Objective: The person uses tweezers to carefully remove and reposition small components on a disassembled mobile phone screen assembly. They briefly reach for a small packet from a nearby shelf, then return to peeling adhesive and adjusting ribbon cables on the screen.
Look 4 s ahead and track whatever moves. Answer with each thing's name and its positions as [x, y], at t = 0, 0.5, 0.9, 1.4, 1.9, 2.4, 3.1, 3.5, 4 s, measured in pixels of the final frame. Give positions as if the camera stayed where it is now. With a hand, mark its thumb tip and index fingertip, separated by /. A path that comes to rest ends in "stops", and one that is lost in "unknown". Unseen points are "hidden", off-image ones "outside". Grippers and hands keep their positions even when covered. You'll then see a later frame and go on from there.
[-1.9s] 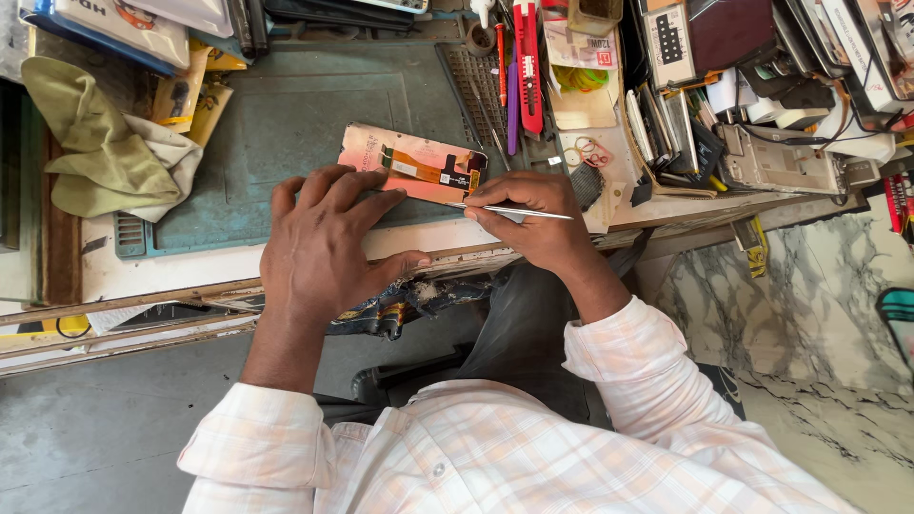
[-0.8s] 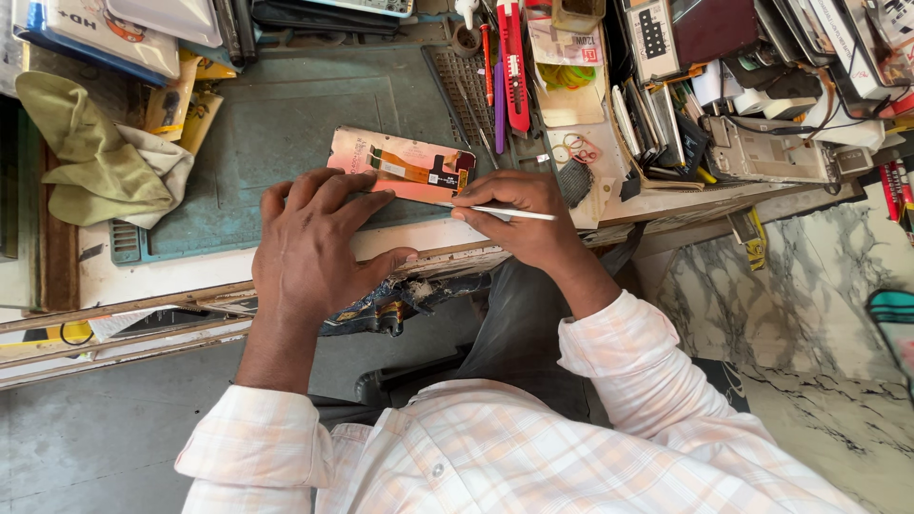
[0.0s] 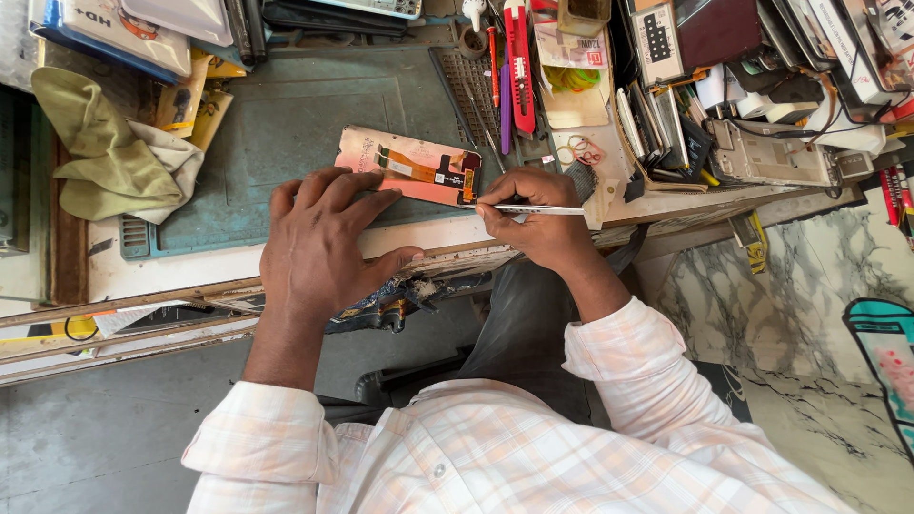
metal tweezers: [526, 208] [527, 210] [527, 208] [526, 208] [525, 209] [512, 218] [525, 206] [522, 203] [543, 201]
left hand: [415, 259]/[387, 192] [415, 259]/[387, 192] [415, 258]/[387, 194] [418, 258]/[386, 193] [415, 258]/[387, 192] [426, 230]/[410, 180] [412, 217]/[399, 208] [408, 224]/[394, 216] [414, 228]/[393, 197]
right hand: [480, 211]/[489, 205] [480, 210]/[493, 204] [480, 211]/[493, 205] [480, 210]/[490, 205] [478, 212]/[489, 204] [469, 226]/[471, 207] [482, 216]/[482, 197] [477, 211]/[477, 189] [505, 174]/[498, 158]

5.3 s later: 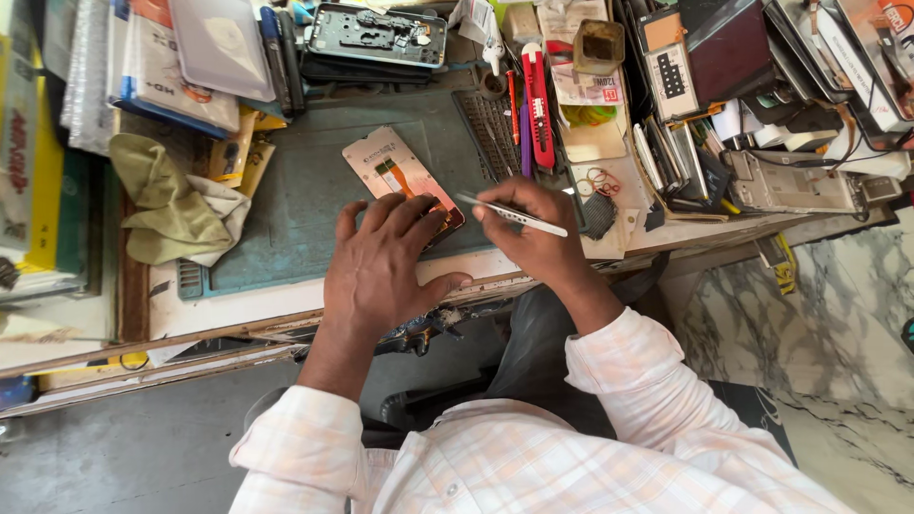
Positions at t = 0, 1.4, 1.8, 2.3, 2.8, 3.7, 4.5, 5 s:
metal tweezers: [514, 216] [503, 238] [505, 239] [479, 193] [471, 202] stops
right hand: [476, 211]/[484, 201] [475, 230]/[479, 218] [476, 231]/[479, 219] [449, 191]/[457, 181] stops

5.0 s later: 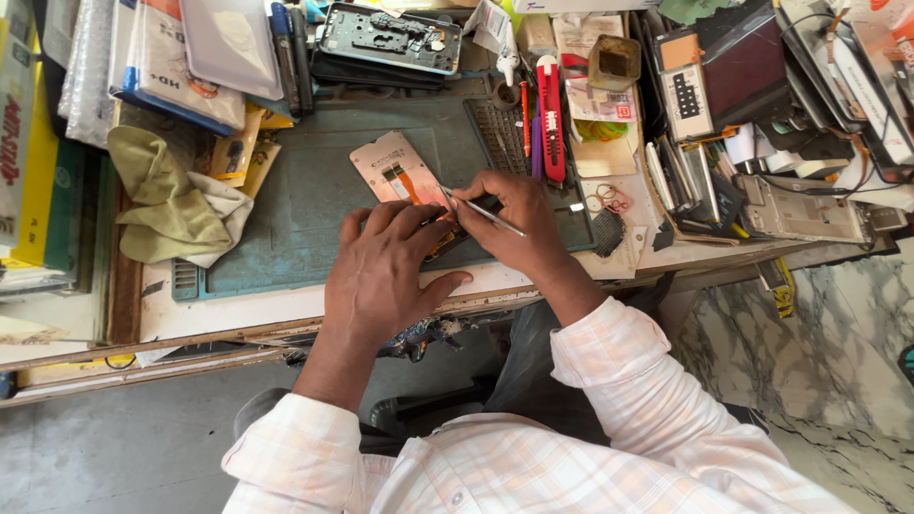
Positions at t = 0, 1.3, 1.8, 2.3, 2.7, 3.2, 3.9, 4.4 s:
metal tweezers: [484, 211] [482, 217] [481, 221] [484, 220] [484, 219] [482, 218] [481, 219] [508, 209]
right hand: [455, 200]/[469, 197] [453, 205]/[469, 203] [452, 206]/[466, 202] [452, 208]/[462, 200] [451, 206]/[461, 200] [451, 209]/[459, 201] [452, 208]/[461, 197] [515, 189]/[493, 179]

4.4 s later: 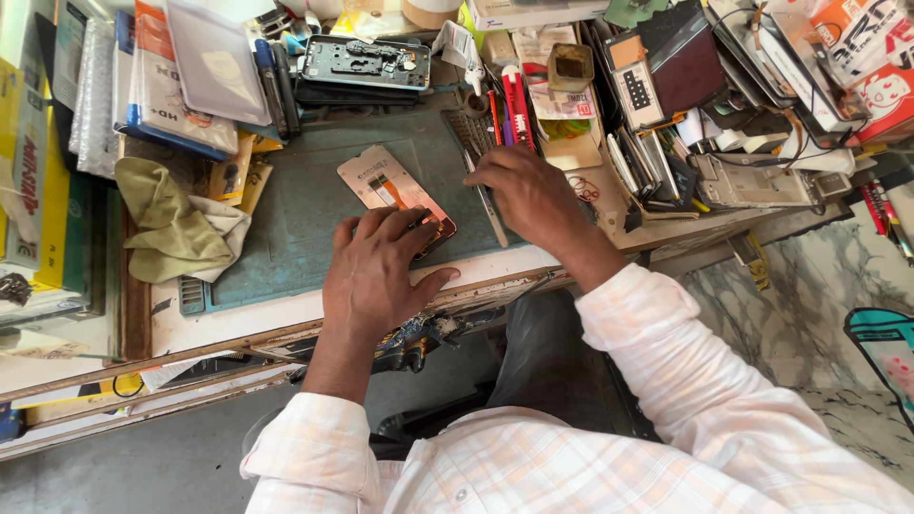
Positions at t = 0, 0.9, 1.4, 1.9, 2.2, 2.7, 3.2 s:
left hand: [452, 275]/[435, 226] [451, 276]/[431, 226] [452, 275]/[433, 225] [456, 268]/[434, 223] [414, 249]/[413, 221] [407, 237]/[405, 203] [407, 236]/[409, 210]
right hand: [492, 188]/[471, 180] [538, 165]/[542, 158] [487, 201]/[499, 189] [440, 229]/[447, 224] [427, 256]/[428, 229] [411, 253]/[413, 223] [417, 251]/[415, 218]

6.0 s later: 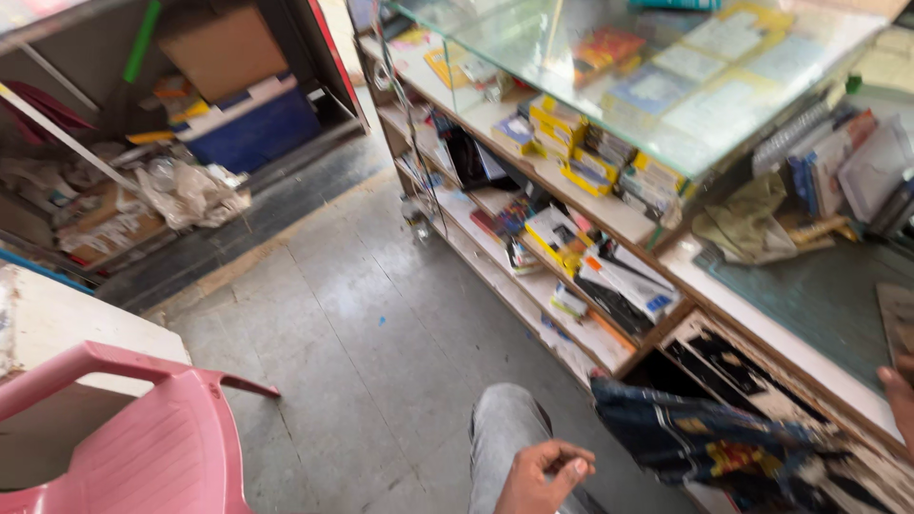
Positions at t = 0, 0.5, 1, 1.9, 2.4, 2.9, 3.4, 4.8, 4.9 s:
phone screen assembly with orange ribbon cable: [898, 326] [891, 333] [883, 341] [843, 328] [850, 335] [858, 343] [865, 351] stops
folded yellow and blue banknotes: hidden hidden hidden outside outside [685, 64] [631, 437] [609, 452] [611, 453]
left hand: [583, 463]/[589, 461] [602, 464]/[609, 468] [609, 472]/[616, 476] [609, 468]/[617, 469] [592, 450]/[599, 452] [587, 448]/[593, 451] [608, 459]/[608, 442] [588, 436]/[593, 446] [592, 438]/[596, 445]

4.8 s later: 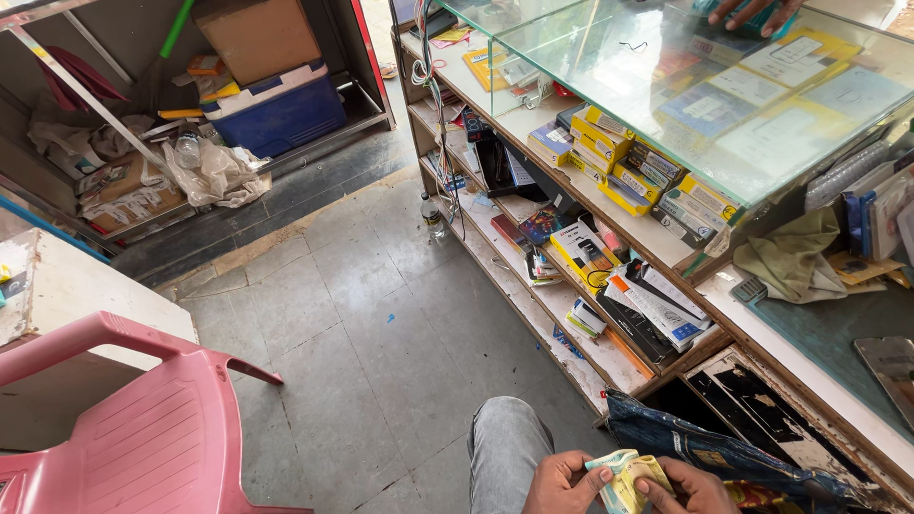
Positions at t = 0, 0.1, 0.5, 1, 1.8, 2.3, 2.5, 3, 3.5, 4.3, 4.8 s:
folded yellow and blue banknotes: [630, 480] [633, 481] [632, 491] [652, 505] outside [656, 510] [703, 483] [775, 507] [734, 504] hidden hidden
worn wooden drawer: [800, 443] [800, 443] [800, 443] [800, 443] [800, 443] [800, 443] [800, 443] [876, 496] outside [804, 513] outside
left hand: [612, 462]/[615, 473] [616, 465]/[619, 473] [624, 473]/[630, 475] [650, 497]/[649, 495] [643, 503]/[644, 508] [641, 498]/[647, 499] [631, 492]/[639, 494] [632, 496]/[640, 501] [636, 503]/[646, 508] outside outside
right hand: [628, 471]/[632, 463] [630, 472]/[634, 464] [632, 483]/[635, 469] [665, 487]/[657, 489] [659, 501]/[655, 507] [669, 501]/[665, 500] [715, 487]/[719, 477] [780, 497]/[800, 495] [745, 508]/[770, 509] [849, 494]/[864, 500] [824, 504]/[841, 504]

